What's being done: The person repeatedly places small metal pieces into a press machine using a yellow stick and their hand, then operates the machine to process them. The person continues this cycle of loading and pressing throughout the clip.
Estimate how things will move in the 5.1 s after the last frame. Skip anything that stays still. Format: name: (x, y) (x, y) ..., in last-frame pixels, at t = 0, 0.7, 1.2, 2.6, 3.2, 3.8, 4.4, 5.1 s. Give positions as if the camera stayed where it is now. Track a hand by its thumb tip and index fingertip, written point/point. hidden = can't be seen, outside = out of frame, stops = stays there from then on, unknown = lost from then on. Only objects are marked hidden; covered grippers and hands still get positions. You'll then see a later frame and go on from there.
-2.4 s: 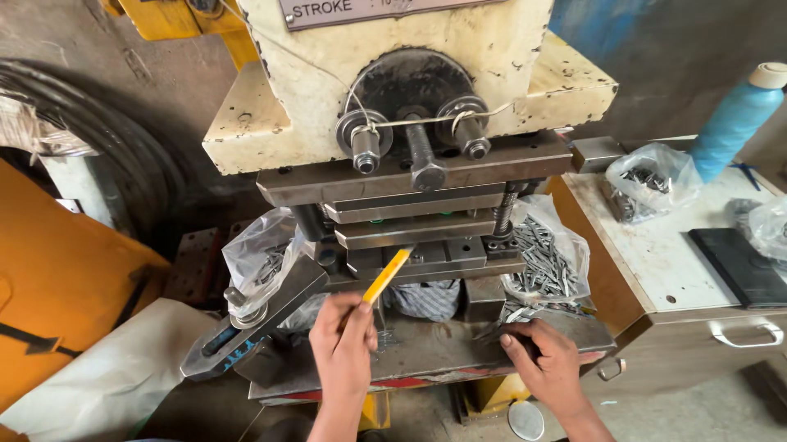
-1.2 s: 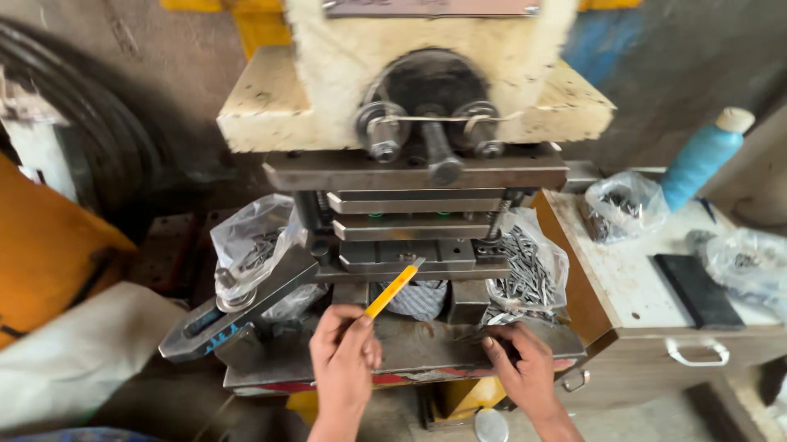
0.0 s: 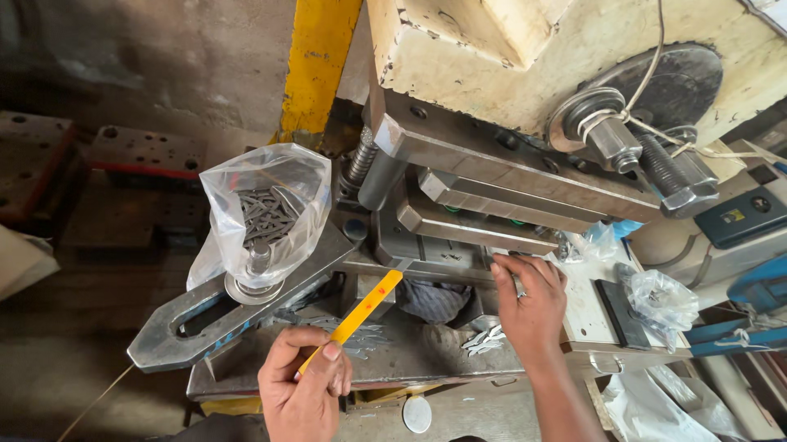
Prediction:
yellow stick with blade tip: (359, 316) (369, 314) (360, 315) (339, 325) (352, 321) (357, 317) (355, 318) (362, 315)
left hand: (331, 347)/(328, 347) (344, 347)/(342, 344) (336, 348)/(335, 346) (304, 362)/(298, 358) (318, 356)/(311, 352) (327, 353)/(321, 349) (327, 348)/(323, 346) (339, 343)/(338, 342)
right hand: (494, 269)/(497, 259) (464, 268)/(485, 230) (461, 266)/(489, 232) (423, 267)/(456, 225) (499, 350)/(501, 339) (484, 352)/(485, 343) (496, 350)/(501, 345) (435, 263)/(459, 218)

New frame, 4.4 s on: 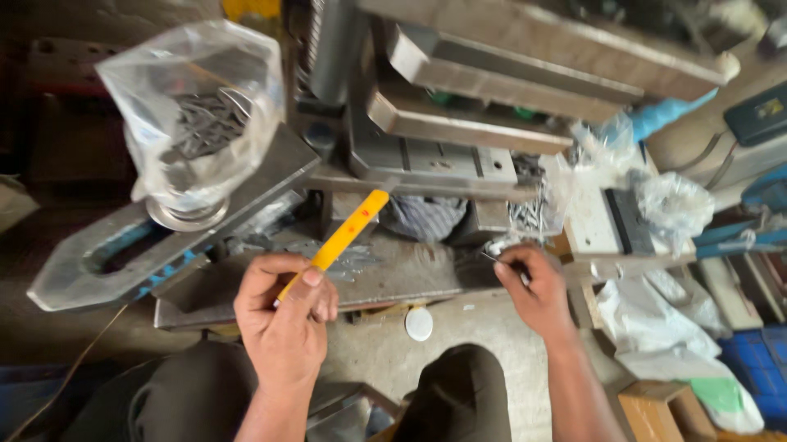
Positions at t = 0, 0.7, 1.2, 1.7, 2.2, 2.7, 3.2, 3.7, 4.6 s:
yellow stick with blade tip: (341, 241) (348, 238) (353, 237) (351, 239) (360, 236) (354, 237) (356, 238) (362, 237) (397, 198)
left hand: (311, 274)/(307, 272) (325, 268)/(324, 267) (334, 268)/(333, 268) (334, 270)/(333, 272) (342, 269)/(341, 269) (338, 268)/(337, 270) (340, 270)/(338, 270) (349, 265)/(345, 267) (381, 225)/(378, 229)
right hand: (498, 266)/(503, 261) (430, 176)/(459, 120) (444, 154)/(463, 106) (446, 161)/(479, 113) (452, 152)/(473, 111) (458, 139)/(478, 106) (450, 167)/(475, 113) (466, 126)/(481, 103) (440, 165)/(474, 132)

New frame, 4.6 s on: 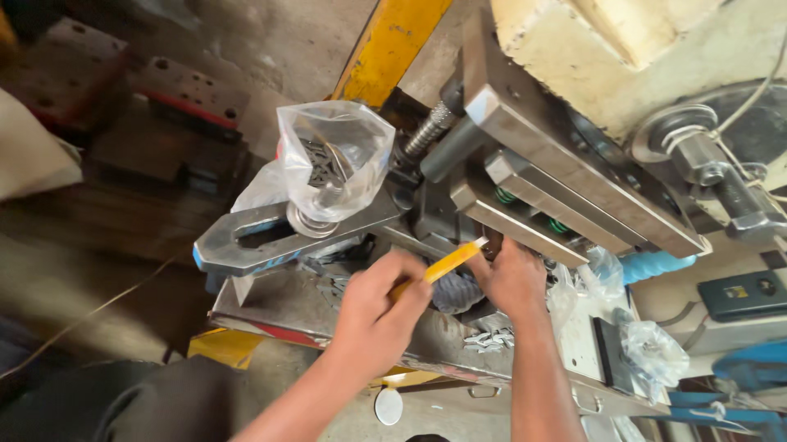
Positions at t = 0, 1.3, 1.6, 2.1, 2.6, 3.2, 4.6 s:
yellow stick with blade tip: (444, 265) (482, 228) (483, 228) (476, 241) (459, 224) (446, 231) (448, 222)
left hand: (425, 284)/(421, 286) (479, 231)/(481, 224) (480, 229)/(481, 225) (470, 245)/(468, 244) (449, 225)/(451, 220) (435, 235)/(437, 233) (438, 227)/(440, 222)
right hand: (465, 253)/(498, 235) (500, 267)/(514, 248) (490, 262)/(515, 248) (481, 266)/(510, 242) (472, 272)/(494, 239) (501, 283)/(510, 262) (487, 243)/(503, 217)

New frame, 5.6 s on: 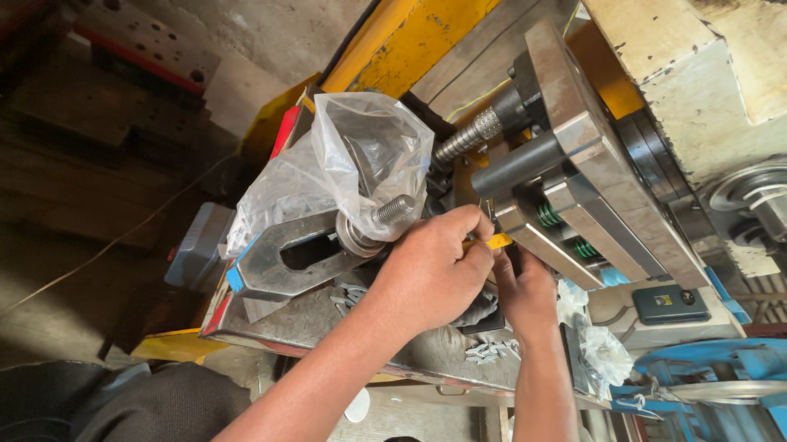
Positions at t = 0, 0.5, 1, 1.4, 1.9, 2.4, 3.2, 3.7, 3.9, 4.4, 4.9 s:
yellow stick with blade tip: (493, 242) (492, 241) (493, 241) (494, 242) (493, 241) (488, 241) (483, 234) (467, 230) (469, 226) (468, 232) (467, 245)
left hand: (484, 247)/(483, 243) (483, 246)/(485, 241) (481, 249)/(480, 243) (482, 248)/(482, 243) (481, 250)/(482, 244) (477, 250)/(477, 245) (473, 247)/(470, 240) (456, 242)/(455, 237) (459, 240)/(459, 237) (456, 240)/(459, 240) (444, 258)/(447, 260)
right hand: (498, 253)/(509, 241) (497, 253)/(513, 234) (499, 261)/(514, 236) (484, 270)/(519, 242) (479, 275)/(510, 250) (470, 279)/(514, 245) (480, 291)/(531, 248) (452, 276)/(486, 234) (449, 274)/(482, 224) (445, 273)/(472, 224) (444, 272)/(477, 229)

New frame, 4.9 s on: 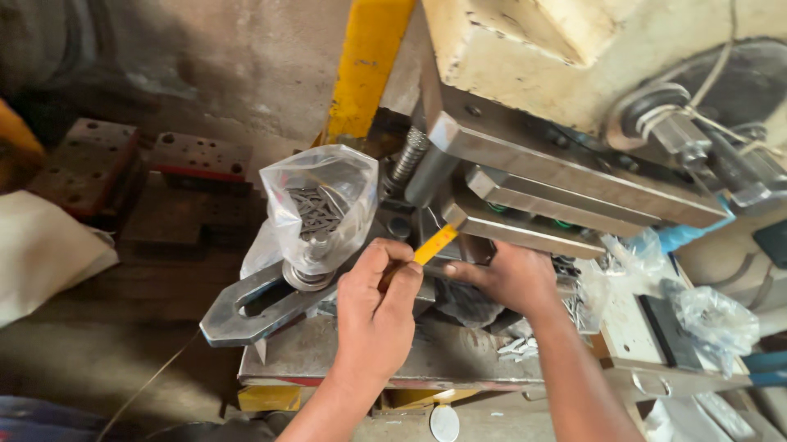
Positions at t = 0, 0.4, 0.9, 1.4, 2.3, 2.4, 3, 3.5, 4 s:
yellow stick with blade tip: (429, 249) (442, 251) (442, 252) (460, 252) (406, 258) stops
thin metal strip: hidden (437, 225) (437, 225) (437, 225) (450, 266) (407, 210) (426, 219) (438, 225) (442, 237)
left hand: (411, 267)/(413, 268) (430, 268)/(430, 268) (428, 261)/(432, 262) (457, 288)/(464, 277) (392, 286)/(393, 289) (393, 286)/(393, 289) (394, 285)/(395, 286) stops
right hand: (447, 277)/(473, 226) (438, 274)/(472, 224) (439, 276)/(470, 226) (448, 277)/(469, 228) (465, 269)/(472, 254) (433, 227)/(436, 212) (453, 276)/(474, 225) (442, 274)/(445, 238) (453, 264)/(452, 257)

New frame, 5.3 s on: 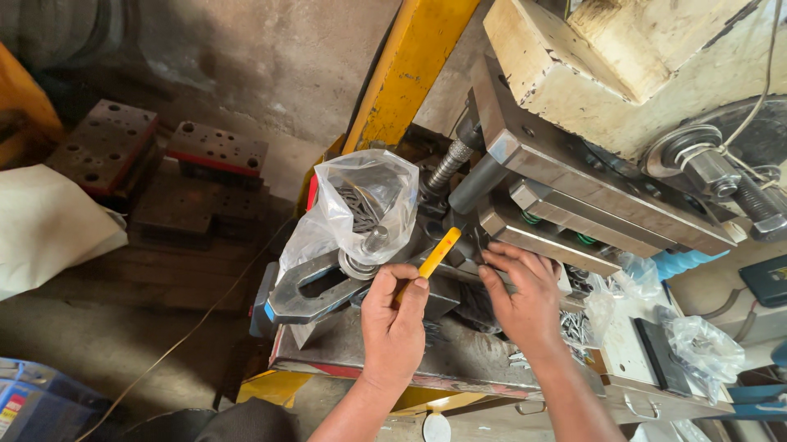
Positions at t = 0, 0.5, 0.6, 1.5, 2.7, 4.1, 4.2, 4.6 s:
right hand: (483, 271)/(487, 255) (466, 276)/(495, 217) (464, 276)/(489, 218) (469, 275)/(494, 229) (406, 349)/(413, 339) (441, 347)/(447, 340) (442, 347)/(449, 340) (430, 348)/(437, 332)

